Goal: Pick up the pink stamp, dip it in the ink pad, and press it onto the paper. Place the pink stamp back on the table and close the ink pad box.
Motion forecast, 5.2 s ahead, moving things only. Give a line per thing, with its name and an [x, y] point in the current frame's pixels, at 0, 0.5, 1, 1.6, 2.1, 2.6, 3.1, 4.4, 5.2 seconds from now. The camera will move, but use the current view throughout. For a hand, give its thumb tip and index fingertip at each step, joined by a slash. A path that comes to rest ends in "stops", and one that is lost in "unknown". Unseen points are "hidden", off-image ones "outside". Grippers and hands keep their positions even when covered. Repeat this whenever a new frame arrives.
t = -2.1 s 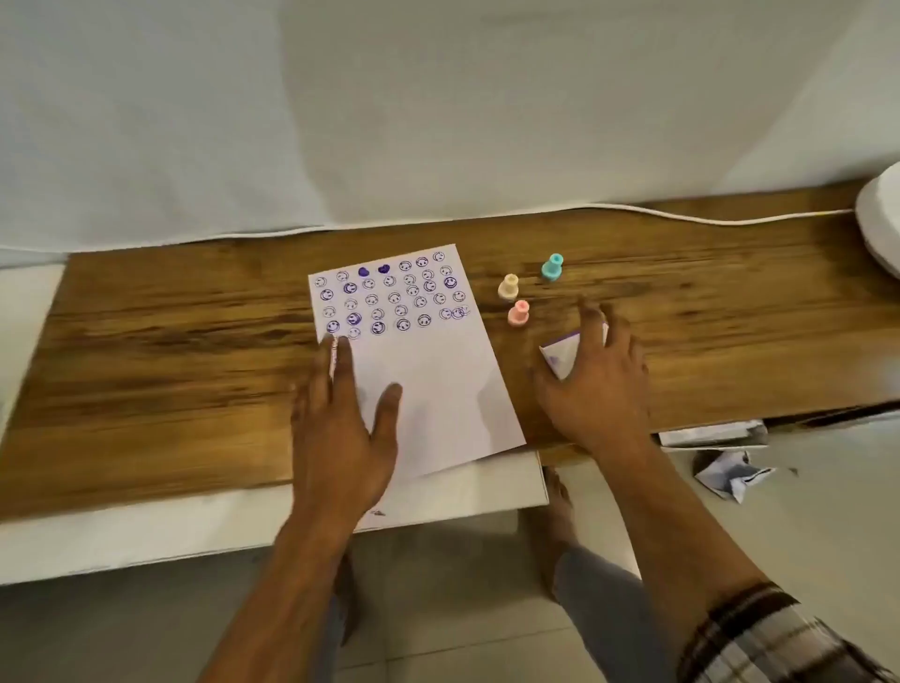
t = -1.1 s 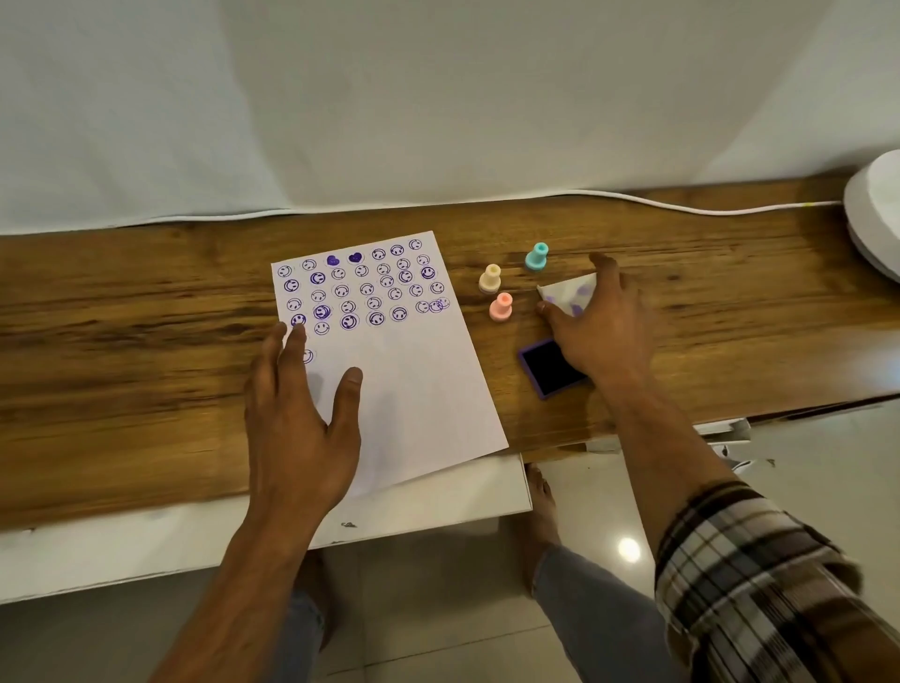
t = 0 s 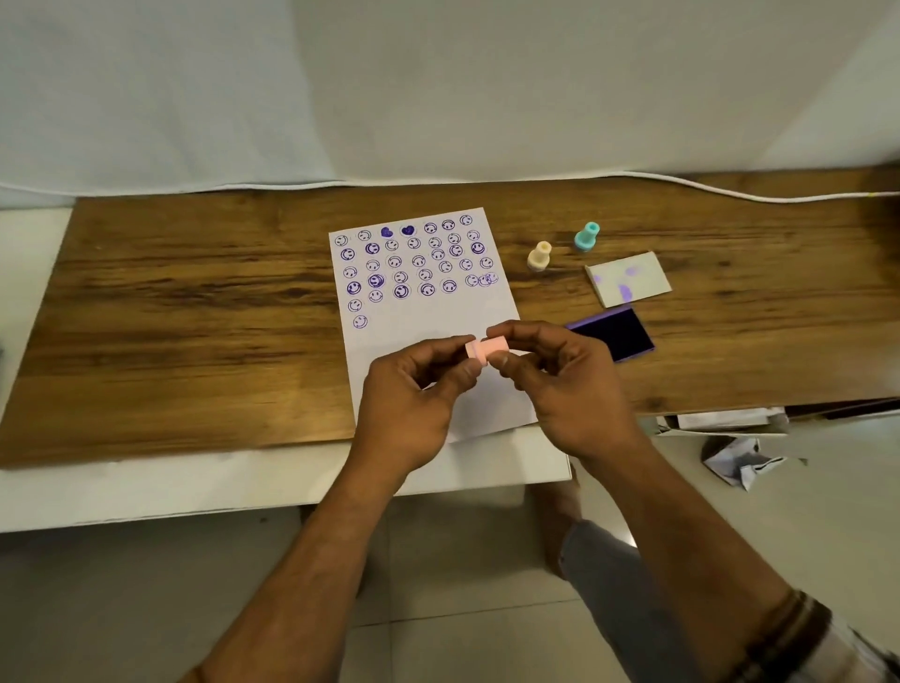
pink stamp: [492, 348] [546, 315] [594, 332] [592, 333] [592, 333] [407, 305] [393, 320] [484, 337] [470, 348]
small pink stamp cap: [472, 351] [454, 345] [430, 342] [426, 347] [402, 361] [412, 381] hidden [427, 349] [453, 355]
left hand: [473, 366]/[470, 338] [453, 359]/[456, 346] [429, 354]/[428, 338] [428, 359]/[425, 342] [400, 375]/[398, 349] [412, 388]/[410, 364] [402, 386]/[406, 368] [426, 365]/[420, 342] [450, 365]/[447, 346]
right hand: [496, 356]/[491, 330] [549, 326]/[554, 296] [596, 332]/[602, 312] [597, 347]/[606, 320] [595, 347]/[606, 324] [416, 313]/[410, 286] [408, 320]/[399, 302] [488, 344]/[490, 317] [474, 354]/[476, 328]

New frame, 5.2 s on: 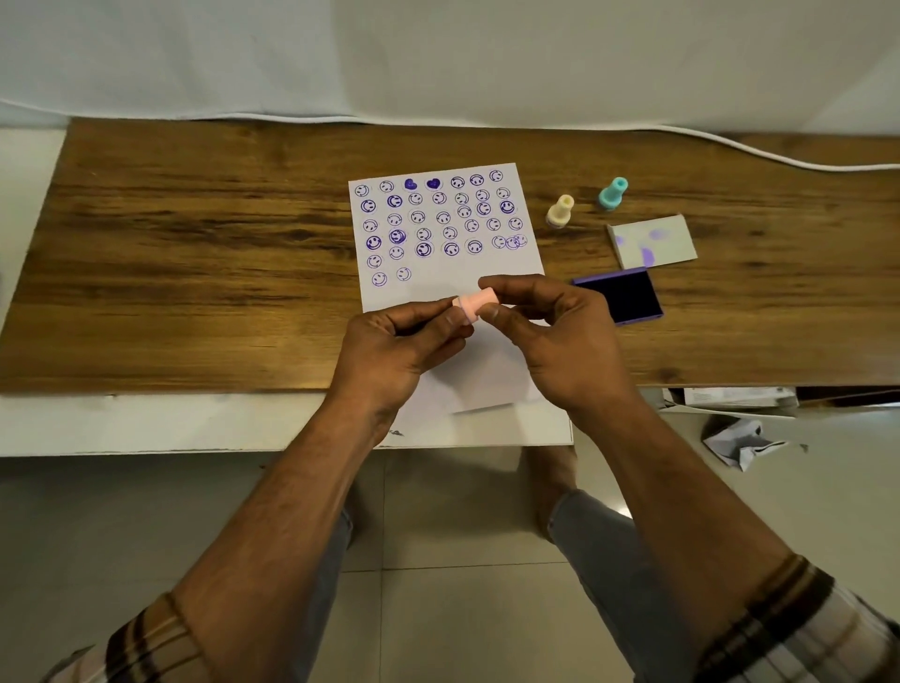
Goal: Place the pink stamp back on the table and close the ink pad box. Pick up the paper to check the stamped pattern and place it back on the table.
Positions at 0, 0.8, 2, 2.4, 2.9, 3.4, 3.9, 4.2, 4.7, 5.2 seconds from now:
pink stamp: [480, 300] [569, 248] stops
white ink-stained ink pad lid: [652, 242] [641, 234] [618, 295] [615, 297] [623, 297] stops
white paper with purple stamp prints: [451, 282] [451, 282] [451, 282] [451, 282] [459, 288] [448, 282] [446, 230] [444, 231] [436, 242] [434, 239]
left hand: [457, 317]/[456, 299] [424, 298]/[421, 276] [390, 281]/[385, 262] [389, 283]/[384, 267] [457, 329]/[389, 262] [370, 304]/[377, 293] [366, 286]/[366, 269] [364, 282]/[361, 267] [359, 287]/[359, 274] [359, 284]/[355, 271]
right hand: [484, 307]/[488, 278] [611, 220]/[644, 189] [578, 299]/[671, 260] [578, 299]/[668, 261] [485, 371]/[511, 320] [507, 334]/[534, 295] [523, 296]/[529, 294] [519, 297]/[525, 296] [510, 295]/[519, 298] [512, 290]/[521, 293]

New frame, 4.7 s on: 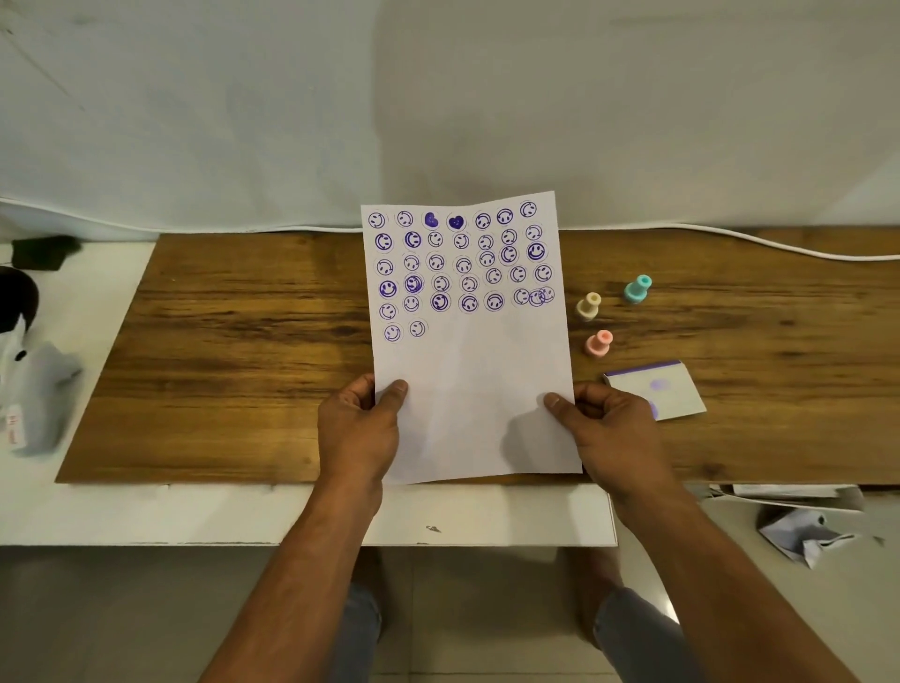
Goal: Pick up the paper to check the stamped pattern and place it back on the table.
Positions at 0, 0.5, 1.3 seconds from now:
white paper with purple stamp prints: [472, 339] [471, 336] [476, 359]

